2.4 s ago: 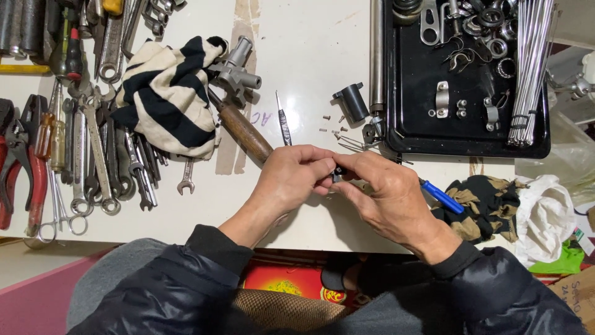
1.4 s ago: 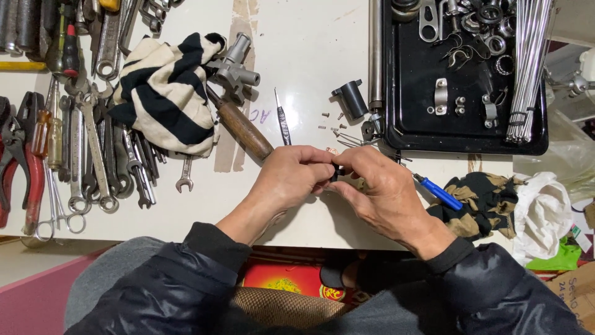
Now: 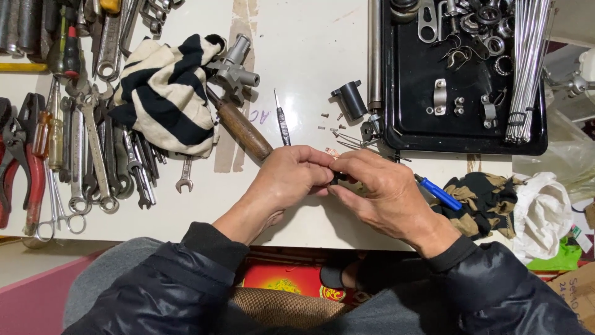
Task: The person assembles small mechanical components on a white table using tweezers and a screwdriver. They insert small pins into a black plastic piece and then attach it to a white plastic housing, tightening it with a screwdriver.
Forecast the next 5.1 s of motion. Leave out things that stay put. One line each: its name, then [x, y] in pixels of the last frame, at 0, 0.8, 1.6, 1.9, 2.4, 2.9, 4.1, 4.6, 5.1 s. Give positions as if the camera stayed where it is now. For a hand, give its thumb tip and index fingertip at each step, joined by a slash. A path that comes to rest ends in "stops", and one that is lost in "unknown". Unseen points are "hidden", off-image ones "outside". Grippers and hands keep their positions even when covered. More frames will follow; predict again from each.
round white plastic housing with black insert: [335, 177] [335, 175] [323, 174] [323, 174] [325, 174] [326, 175] stops
left hand: [330, 176]/[332, 165] [328, 179]/[330, 163] [318, 187]/[326, 160] [321, 192]/[328, 163] [333, 191]/[326, 166] [322, 180]/[318, 159] [320, 183]/[316, 161] [308, 183]/[318, 162] [334, 179]/[329, 168]
right hand: [334, 183]/[327, 167] [332, 183]/[328, 166] [326, 183]/[326, 166] [330, 183]/[327, 167] [344, 178]/[332, 173] [375, 155]/[369, 144] [427, 171]/[423, 166] [424, 170]/[422, 163] [430, 170]/[427, 170]

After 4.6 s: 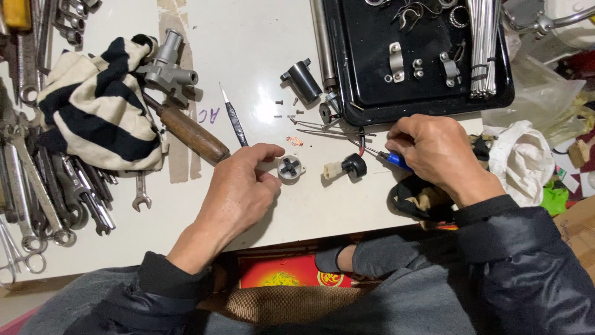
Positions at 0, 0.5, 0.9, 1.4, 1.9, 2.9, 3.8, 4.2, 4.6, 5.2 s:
left hand: [269, 179]/[278, 154] [294, 170]/[289, 159] [293, 168]/[290, 162] [290, 168]/[287, 169] [290, 168]/[288, 169] [281, 173]/[281, 170] [282, 172]/[283, 170] stops
right hand: [392, 142]/[389, 135] [398, 142]/[396, 141] [400, 142]/[394, 140] [396, 150]/[392, 144] [382, 144]/[382, 141] [298, 167]/[299, 163] [301, 165]/[299, 162] [301, 164]/[300, 162] [304, 161]/[297, 158] [302, 160]/[295, 159]

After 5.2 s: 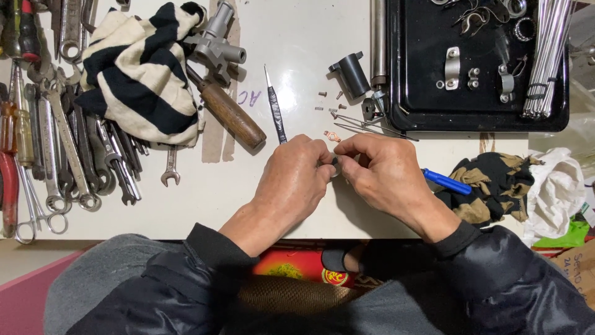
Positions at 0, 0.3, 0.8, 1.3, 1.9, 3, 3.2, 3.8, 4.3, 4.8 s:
round white plastic housing with black insert: [335, 166] [335, 164] [327, 163] [328, 167] [328, 168] [327, 166] [327, 163] [326, 162] stops
left hand: [325, 167]/[326, 166] [327, 168]/[328, 161] [331, 168]/[330, 151] [323, 167]/[326, 155] [322, 166]/[328, 150] [318, 168]/[318, 153] stops

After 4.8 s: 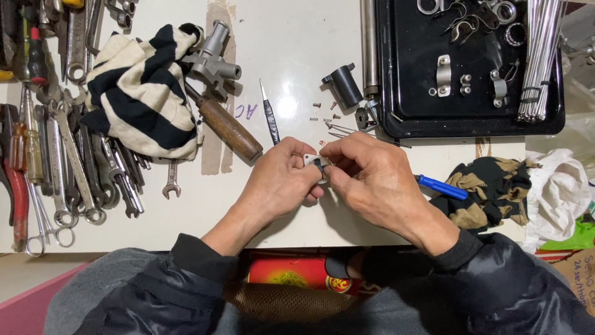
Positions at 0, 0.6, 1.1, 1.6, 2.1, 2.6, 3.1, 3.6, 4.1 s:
round white plastic housing with black insert: [318, 167] [319, 164] [319, 160] [314, 159] [286, 126] [305, 131] [338, 141] [340, 127] [305, 113]
left hand: [318, 173]/[316, 161] [316, 174]/[322, 153] [327, 167]/[323, 151] [323, 160]/[313, 150] [293, 124]/[287, 114] [312, 126]/[307, 117] [348, 139]/[346, 126] [353, 125]/[344, 115] [312, 108]/[305, 99]
right hand: [328, 167]/[322, 157] [331, 164]/[324, 153] [333, 163]/[325, 151] [338, 151]/[322, 146] [371, 117]/[364, 130] [388, 125]/[383, 121] [403, 154]/[388, 154] [424, 153]/[414, 152] [414, 144]/[410, 138]

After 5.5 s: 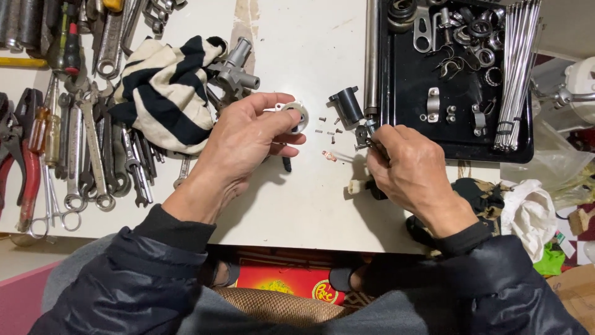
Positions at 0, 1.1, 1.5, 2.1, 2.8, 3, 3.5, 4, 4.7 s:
round white plastic housing with black insert: [294, 117] [305, 138] [302, 146] [305, 150] [304, 151] [307, 151] stops
metal tweezers: [370, 142] [360, 144] [357, 139] [349, 148] [357, 154] [358, 156] [358, 157] [358, 156] [355, 161]
left hand: [297, 115]/[293, 105] [312, 137]/[309, 131] [311, 140]/[311, 137] [309, 143]/[309, 143] [308, 145]/[318, 146] [311, 148]/[320, 150] [313, 150]/[321, 151] [313, 144]/[322, 143] [309, 133]/[321, 138]
right hand: [373, 152]/[375, 143] [371, 149]/[361, 142] [376, 147]/[364, 141] [363, 156]/[350, 150] [365, 160]/[356, 150] [365, 161]/[355, 151] [363, 163]/[352, 153] [364, 160]/[354, 151] [360, 167]/[352, 156]

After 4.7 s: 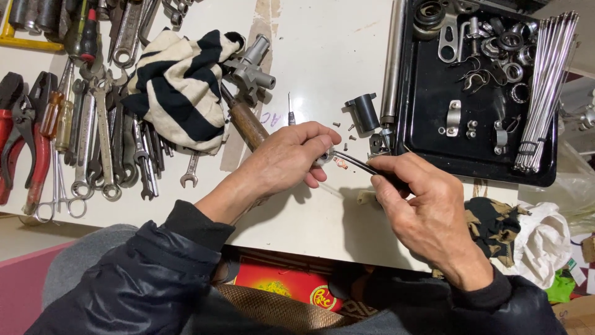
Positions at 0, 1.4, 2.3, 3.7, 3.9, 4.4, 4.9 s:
metal tweezers: [371, 169] [366, 172] [369, 171] [355, 167] [353, 167] stops
right hand: [375, 176]/[368, 164] [374, 177]/[364, 170] [374, 179]/[368, 165] [380, 176]/[360, 165] [378, 179]/[358, 165] [378, 180]/[361, 170] [378, 178]/[362, 175]

